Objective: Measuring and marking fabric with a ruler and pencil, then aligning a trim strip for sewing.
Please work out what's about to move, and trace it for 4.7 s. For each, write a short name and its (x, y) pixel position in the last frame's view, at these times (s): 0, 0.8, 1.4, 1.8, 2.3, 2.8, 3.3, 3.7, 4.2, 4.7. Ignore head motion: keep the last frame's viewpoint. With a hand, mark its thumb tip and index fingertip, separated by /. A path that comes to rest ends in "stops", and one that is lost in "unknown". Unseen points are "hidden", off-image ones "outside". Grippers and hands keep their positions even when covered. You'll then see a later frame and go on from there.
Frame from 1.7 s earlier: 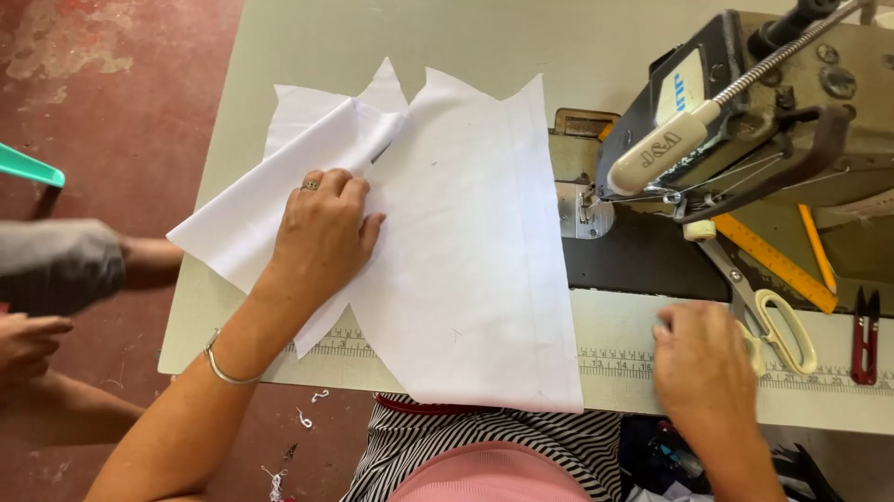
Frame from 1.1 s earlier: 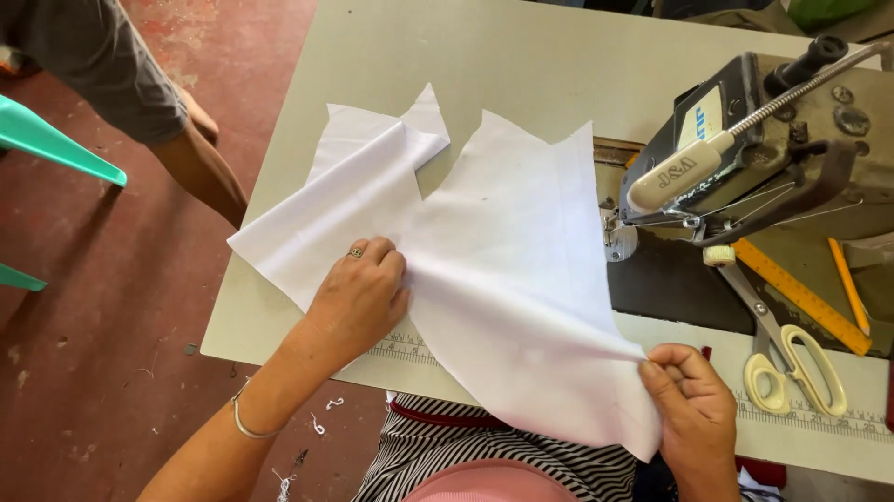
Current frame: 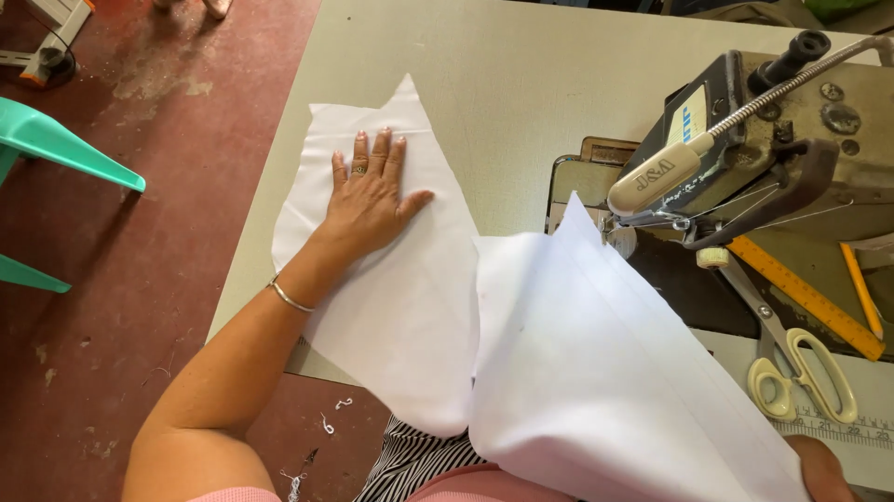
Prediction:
white fabric piece with pencil lines: (615, 383) (650, 423) (405, 266) (405, 269) (406, 264) (404, 261) (423, 226) (408, 226) (420, 209) (421, 212)
white fabric piece: (384, 265) (392, 229) hidden hidden hidden hidden hidden hidden hidden hidden
left hand: (430, 187)/(400, 144) (565, 338)/(554, 340) (353, 120)/(367, 108) (360, 108)/(372, 114) (356, 99)/(373, 108) (398, 119)/(397, 117) (439, 146)/(409, 103) (414, 184)/(396, 135) (515, 310)/(520, 303) (528, 311)/(526, 302)
right hand: (874, 441)/(868, 428) outside (520, 354)/(511, 341) (527, 360)/(522, 355) (520, 356)/(515, 355) (540, 360)/(542, 332) (574, 281)/(568, 254) (591, 299)/(595, 266) (615, 314)/(627, 282) (610, 311)/(617, 284)

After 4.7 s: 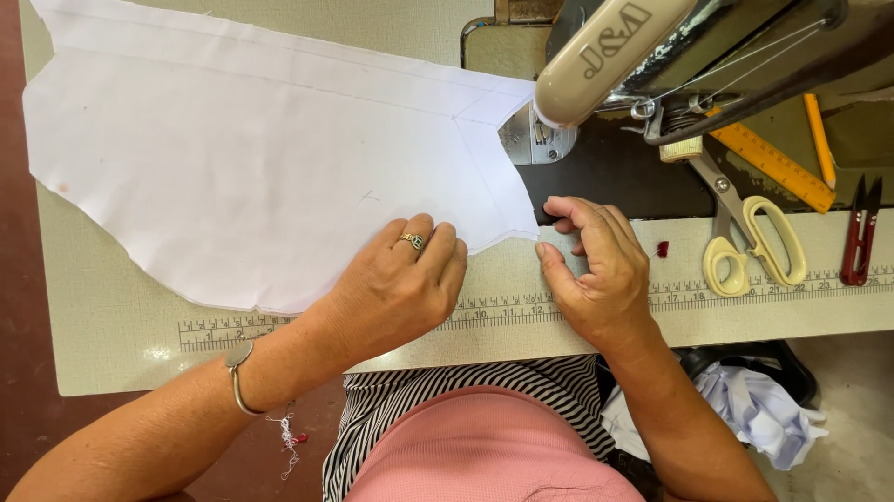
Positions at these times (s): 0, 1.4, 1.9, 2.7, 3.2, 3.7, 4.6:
white fabric piece with pencil lines: (279, 156) (273, 163) (276, 163) (271, 170) stops
left hand: (449, 261)/(445, 249) (447, 280)/(444, 268) (465, 319)/(486, 273) (216, 308)/(232, 305) (217, 312)/(232, 304) (225, 308)/(234, 312) (225, 312)/(234, 303)
right hand: (546, 239)/(550, 206) (538, 238)/(540, 212) (516, 246)/(500, 232) (517, 244)/(504, 234) (518, 241)/(505, 232) stops

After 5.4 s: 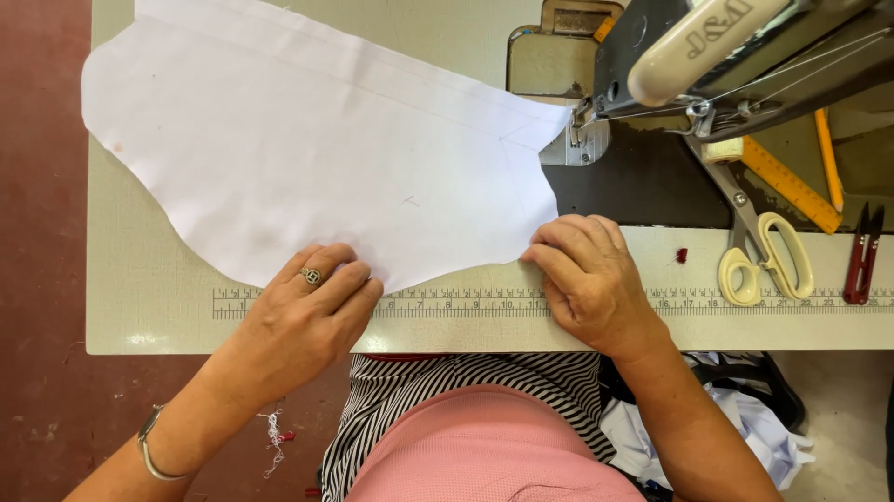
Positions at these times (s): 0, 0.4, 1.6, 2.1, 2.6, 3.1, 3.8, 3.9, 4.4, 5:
white fabric piece with pencil lines: (321, 144) (308, 144) (269, 214) (258, 218) stops
yellow ruler: (779, 177) (779, 177) (779, 279) (504, 279) (472, 252) (472, 248) (479, 249) (489, 267) (495, 271) (489, 275)
yellow pencil: (828, 159) (828, 159) (828, 159) (828, 159) (828, 159) (828, 159) (828, 159) (828, 159) (808, 136) (810, 167)
left hand: (370, 280)/(360, 298) (487, 223)/(476, 164) (451, 224)/(422, 168) (401, 202)/(411, 178) (440, 222)/(423, 176) (443, 228)/(426, 172) (482, 237)/(434, 176) (484, 239)/(436, 178) (490, 248)/(433, 176) (481, 250)/(425, 176)
right hand: (546, 256)/(530, 255) (567, 271)/(557, 255) (820, 381)/(816, 337) (558, 376)/(560, 317) (523, 350)/(524, 306) (527, 347)/(527, 308) (549, 351)/(545, 315) (625, 318)/(623, 282) (809, 174)/(820, 162) (801, 208)/(805, 197)

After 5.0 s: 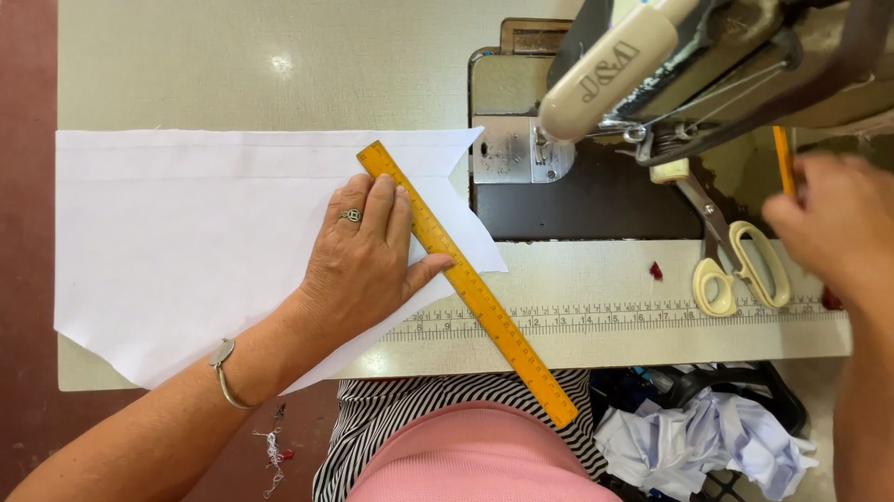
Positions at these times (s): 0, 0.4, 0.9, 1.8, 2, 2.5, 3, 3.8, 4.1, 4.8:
yellow ruler: (467, 284) (449, 292) (453, 288) (448, 297) (455, 299) stops
yellow pencil: (785, 165) (676, 285) (557, 176) (482, 277) (542, 209) (483, 157) (538, 214) (484, 162) (453, 146) (586, 245)
left hand: (457, 260)/(399, 189) (438, 267)/(384, 191) (442, 260)/(386, 188) (433, 261)/(412, 192) (437, 259)/(390, 183) (433, 251)/(388, 186) (432, 253)/(390, 190) (430, 257)/(388, 199) (435, 261)/(389, 199) (446, 263)/(392, 198)
right hand: (779, 205)/(784, 194) (636, 305)/(634, 290) (550, 176)/(537, 174) (470, 286)/(450, 253) (518, 214)/(506, 202) (470, 157)/(461, 151) (522, 222)/(508, 219) (469, 161)/(461, 155) (436, 146)/(427, 135) (576, 250)/(557, 227)

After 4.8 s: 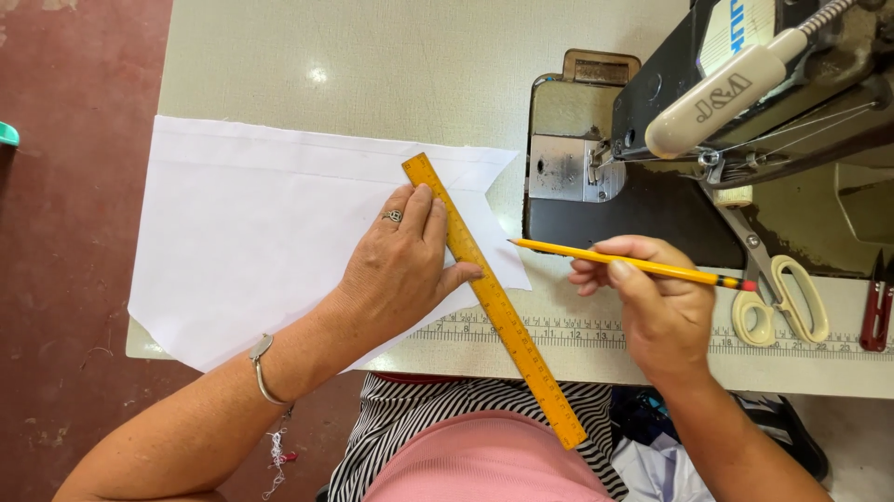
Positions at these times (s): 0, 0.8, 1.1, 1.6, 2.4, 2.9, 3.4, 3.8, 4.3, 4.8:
white fabric piece with pencil lines: (296, 230) (296, 230) (296, 230) (296, 230) (296, 230) (296, 230) (304, 215) (327, 147) (343, 135) (344, 163)
yellow ruler: (494, 301) (492, 300) (493, 301) (496, 300) (492, 300) (488, 305) (505, 308) (515, 289) (561, 278) (801, 317)
yellow pencil: (631, 264) (523, 222) (520, 232) (700, 343) (510, 243) (590, 267) hidden hidden hidden hidden
left hand: (487, 272)/(441, 206) (489, 270)/(443, 210) (487, 270)/(443, 210) (487, 275)/(441, 198) (491, 269)/(446, 209) (464, 263)/(413, 174) (471, 251)/(421, 151) (494, 227)/(466, 117) (500, 220)/(478, 109) (435, 307)/(477, 223)
right hand: (618, 269)/(600, 247) (509, 222)/(497, 205) (508, 228)/(494, 215) (665, 337)/(647, 340) (504, 247)/(490, 226) (611, 304)/(566, 274) (716, 223)/(684, 168) (683, 266)/(669, 244) (591, 408)/(585, 333) (809, 435)/(830, 387)

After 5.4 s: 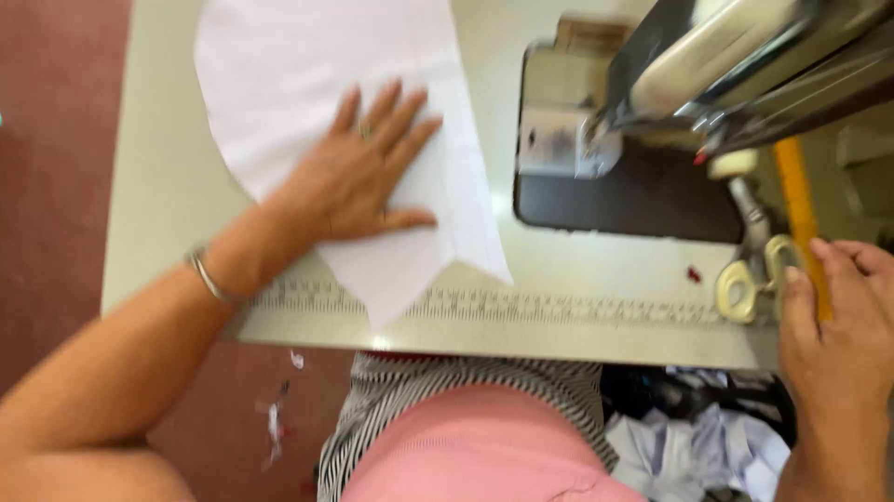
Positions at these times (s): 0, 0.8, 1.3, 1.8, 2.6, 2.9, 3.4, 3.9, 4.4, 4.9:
white fabric piece with pencil lines: (356, 112) (355, 100) (355, 100) (355, 100) (355, 100) (355, 100) (356, 114) (357, 117) (349, 64) (345, 35)
dark red trim strip: (409, 363) (412, 363) (467, 402) (551, 332) (610, 261) stops
left hand: (438, 225)/(439, 122) (394, 388)/(400, 363) (382, 349)/(360, 360) (527, 292)/(495, 301) (476, 259)/(469, 259) (478, 251)/(473, 258) (476, 252)/(460, 267) (490, 253)/(466, 266) (398, 145)/(396, 152) (364, 107)/(373, 114)
right hand: (785, 280)/(793, 259) (421, 369)/(425, 366) (514, 435)/(528, 434) (550, 359)/(523, 367) (599, 296)/(583, 274) stops

